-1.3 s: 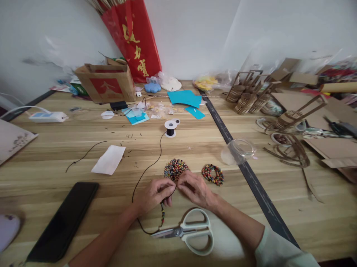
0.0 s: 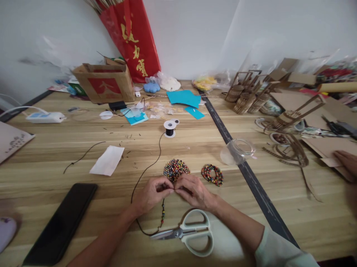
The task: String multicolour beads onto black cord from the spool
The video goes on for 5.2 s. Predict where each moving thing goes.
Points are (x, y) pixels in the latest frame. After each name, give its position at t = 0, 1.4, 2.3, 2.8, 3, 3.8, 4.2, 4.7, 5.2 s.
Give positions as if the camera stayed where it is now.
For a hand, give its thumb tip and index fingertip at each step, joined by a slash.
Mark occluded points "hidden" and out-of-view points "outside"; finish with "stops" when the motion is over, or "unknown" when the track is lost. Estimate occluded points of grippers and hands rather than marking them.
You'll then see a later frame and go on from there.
right hand: (177, 192)/(176, 193) (184, 178)/(180, 179) (179, 181)/(178, 183) (178, 182)/(176, 183) (177, 182)/(176, 184) (177, 189)/(175, 189) stops

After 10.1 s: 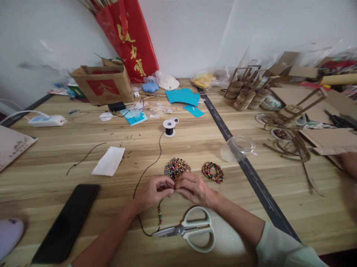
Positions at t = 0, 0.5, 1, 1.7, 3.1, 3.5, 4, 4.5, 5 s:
right hand: (177, 192)/(175, 192) (177, 191)/(174, 192) (179, 181)/(173, 179) (176, 181)/(173, 181) (178, 187)/(176, 188) (177, 187)/(176, 190) stops

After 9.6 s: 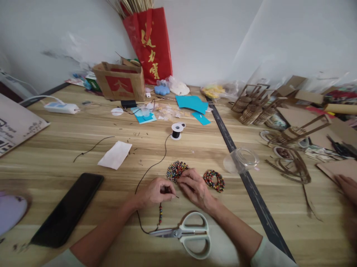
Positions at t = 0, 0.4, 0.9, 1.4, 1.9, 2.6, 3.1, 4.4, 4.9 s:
left hand: (175, 198)/(173, 199) (175, 192)/(171, 191) (176, 187)/(172, 187) (176, 188)/(172, 188) (174, 187)/(172, 189) stops
right hand: (181, 184)/(176, 183) (179, 184)/(174, 183) (177, 185)/(173, 186) (178, 185)/(175, 186) (180, 185)/(177, 187) stops

